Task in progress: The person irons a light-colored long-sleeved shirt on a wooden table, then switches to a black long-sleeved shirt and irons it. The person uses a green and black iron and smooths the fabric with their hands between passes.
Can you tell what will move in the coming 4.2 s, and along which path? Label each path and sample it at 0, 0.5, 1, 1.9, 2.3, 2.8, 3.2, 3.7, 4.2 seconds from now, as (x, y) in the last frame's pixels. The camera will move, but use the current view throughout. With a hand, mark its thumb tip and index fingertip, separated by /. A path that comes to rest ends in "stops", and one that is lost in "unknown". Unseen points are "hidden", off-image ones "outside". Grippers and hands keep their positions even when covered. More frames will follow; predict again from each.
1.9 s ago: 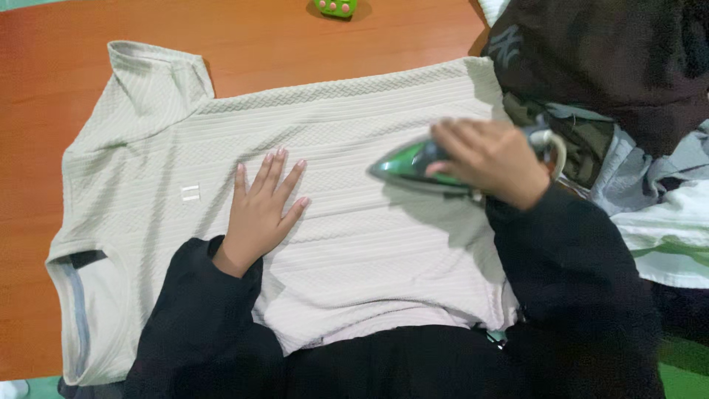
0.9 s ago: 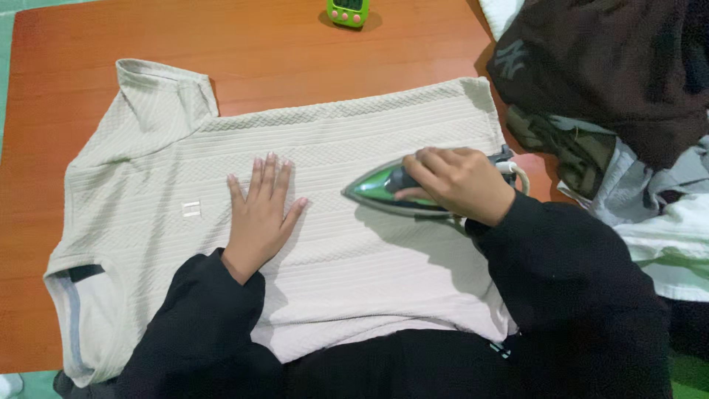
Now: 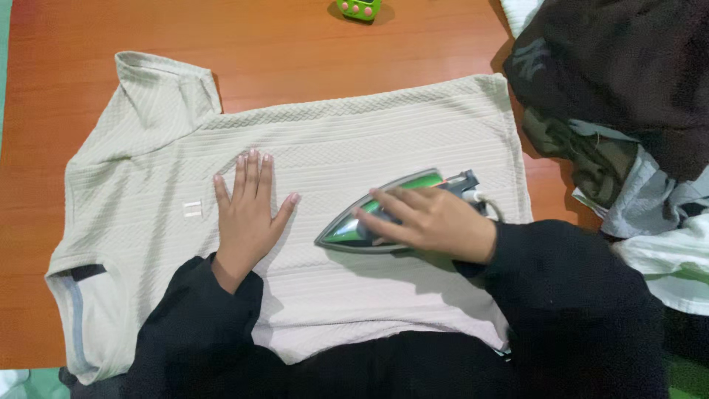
green and black iron: (397, 216) (438, 138) (365, 192) (351, 220) (361, 144) (412, 264) (451, 161) (413, 257) (420, 249)
left hand: (294, 197)/(265, 157) (295, 199)/(269, 157) (283, 189)/(257, 153) (252, 190)/(249, 156) (256, 191)/(240, 156) (253, 185)/(232, 151) (294, 198)/(284, 160) (291, 210)/(273, 169) (266, 195)/(246, 157)
right hand: (391, 224)/(359, 202) (419, 130)/(431, 89) (337, 200)/(332, 164) (340, 225)/(301, 212) (332, 138)/(330, 102) (407, 288)/(378, 272) (443, 158)/(439, 120) (431, 289)/(405, 251) (460, 180)/(443, 150)

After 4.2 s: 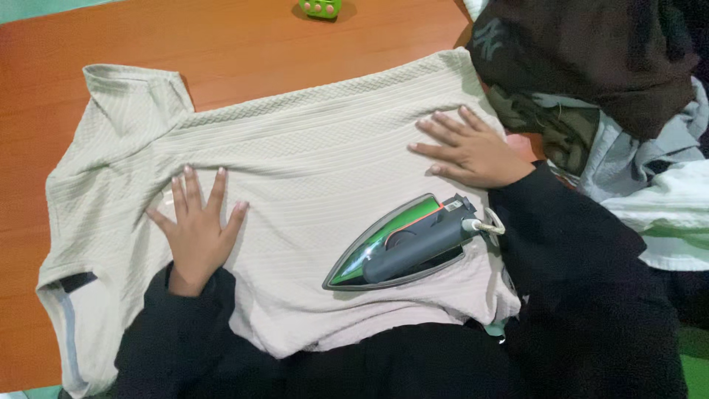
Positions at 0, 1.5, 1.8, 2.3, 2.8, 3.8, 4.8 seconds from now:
green and black iron: (401, 246) (432, 153) (416, 193) (448, 192) (438, 240) (409, 200) (394, 171)
cream ribbed shirt: (290, 219) (286, 202) stops
left hand: (244, 207)/(221, 173) (308, 217)/(303, 178) (304, 216)/(300, 177) (305, 226)/(301, 187) (273, 213)/(258, 173) (288, 211)/(271, 173) (281, 216)/(274, 177)
right hand: (432, 174)/(413, 148) (415, 155)/(398, 123) (414, 202)/(388, 182) (434, 201)/(417, 168) (441, 263)/(416, 258) (398, 211)/(378, 188) (385, 175)/(364, 147)

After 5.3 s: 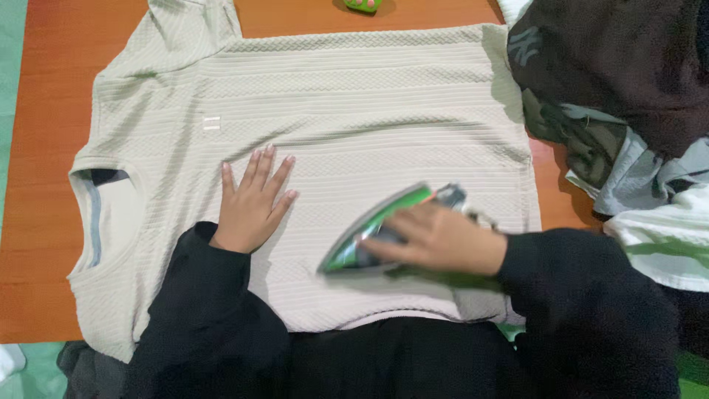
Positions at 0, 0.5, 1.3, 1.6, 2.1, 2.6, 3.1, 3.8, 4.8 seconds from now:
green and black iron: (393, 233) (399, 167) (360, 219) (385, 169) (338, 263) (363, 177) (348, 262) (415, 217) (480, 152)
left hand: (294, 194)/(290, 158) (289, 193)/(280, 155) (284, 193)/(277, 156) (276, 186)/(266, 153) (268, 184)/(265, 151) (269, 183)/(266, 153) (271, 184)/(264, 152) (272, 183)/(261, 149) (313, 202)/(303, 166)
right hand: (388, 260)/(363, 238) (382, 169)/(371, 133) (353, 247)/(320, 216) (369, 174)/(353, 137) (335, 301)/(297, 282) (343, 183)/(337, 145) (341, 303)/(313, 273) (410, 239)/(391, 208) (471, 151)/(466, 118)

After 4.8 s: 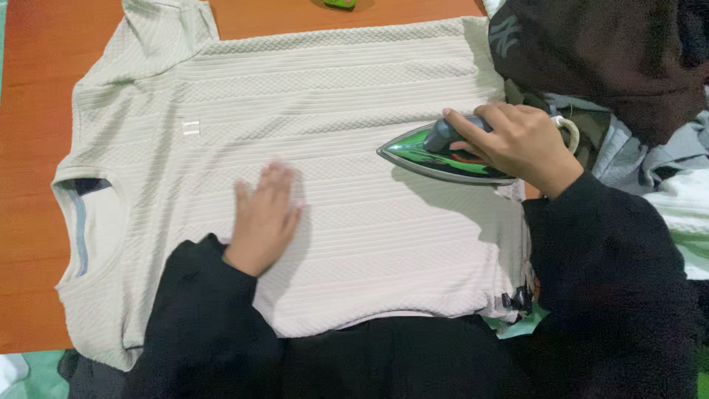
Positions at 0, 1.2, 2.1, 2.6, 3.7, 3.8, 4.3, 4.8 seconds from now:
green and black iron: (462, 150) (447, 173) (430, 242) (447, 180) (415, 250) (414, 245) (433, 182) (399, 229)
cream ribbed shirt: (301, 184) (312, 194) stops
left hand: (300, 205)/(288, 169) (322, 192)/(308, 151) (322, 221)/(312, 182) (324, 195)/(307, 152) (323, 199)/(306, 156) stops
right hand: (453, 148)/(447, 116) (433, 174)/(419, 140) (430, 240)/(396, 239) (433, 191)/(420, 157) (404, 284)/(382, 253) (405, 277)/(383, 246) (413, 186)/(407, 146) (390, 263)/(367, 229)

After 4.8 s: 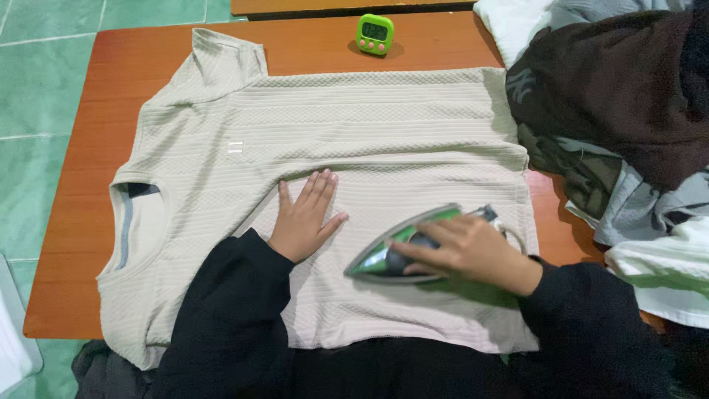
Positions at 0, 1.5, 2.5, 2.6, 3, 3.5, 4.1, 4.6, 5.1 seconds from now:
green and black iron: (419, 247) (410, 270) (438, 216) (445, 202) (408, 275) (430, 219) (405, 260) (412, 251) (432, 219)
right hand: (408, 280)/(389, 245) (407, 307)/(391, 262) (435, 221)/(421, 190) (440, 208)/(439, 170) (413, 283)/(389, 270) (428, 226)/(415, 192) (400, 274)/(376, 265) (405, 272)/(380, 253) (415, 247)/(409, 189)

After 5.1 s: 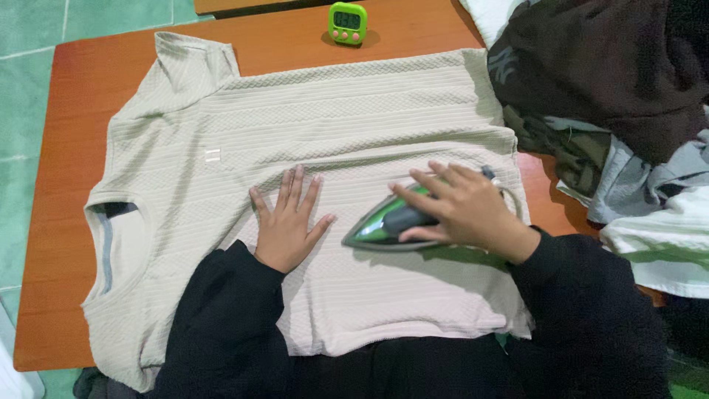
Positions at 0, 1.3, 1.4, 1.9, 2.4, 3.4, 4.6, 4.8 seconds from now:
green and black iron: (418, 216) (401, 263) (401, 263) (401, 263) (401, 263) (415, 247) (404, 266) (404, 261)
cream ribbed shirt: (316, 213) (316, 213) (316, 213) (313, 212) (315, 197) (319, 206) stops
left hand: (331, 217)/(317, 177) (312, 237)/(296, 195) (300, 246)/(282, 205) (280, 223)/(263, 182) (280, 201)/(265, 164) (331, 211)/(319, 174) stops
right hand: (403, 246)/(392, 188) (454, 273)/(428, 240) (472, 216)/(444, 197) (440, 204)/(429, 164) (445, 169)/(436, 141) (399, 295)/(404, 244) (395, 308)/(398, 246) (394, 304)/(396, 237)

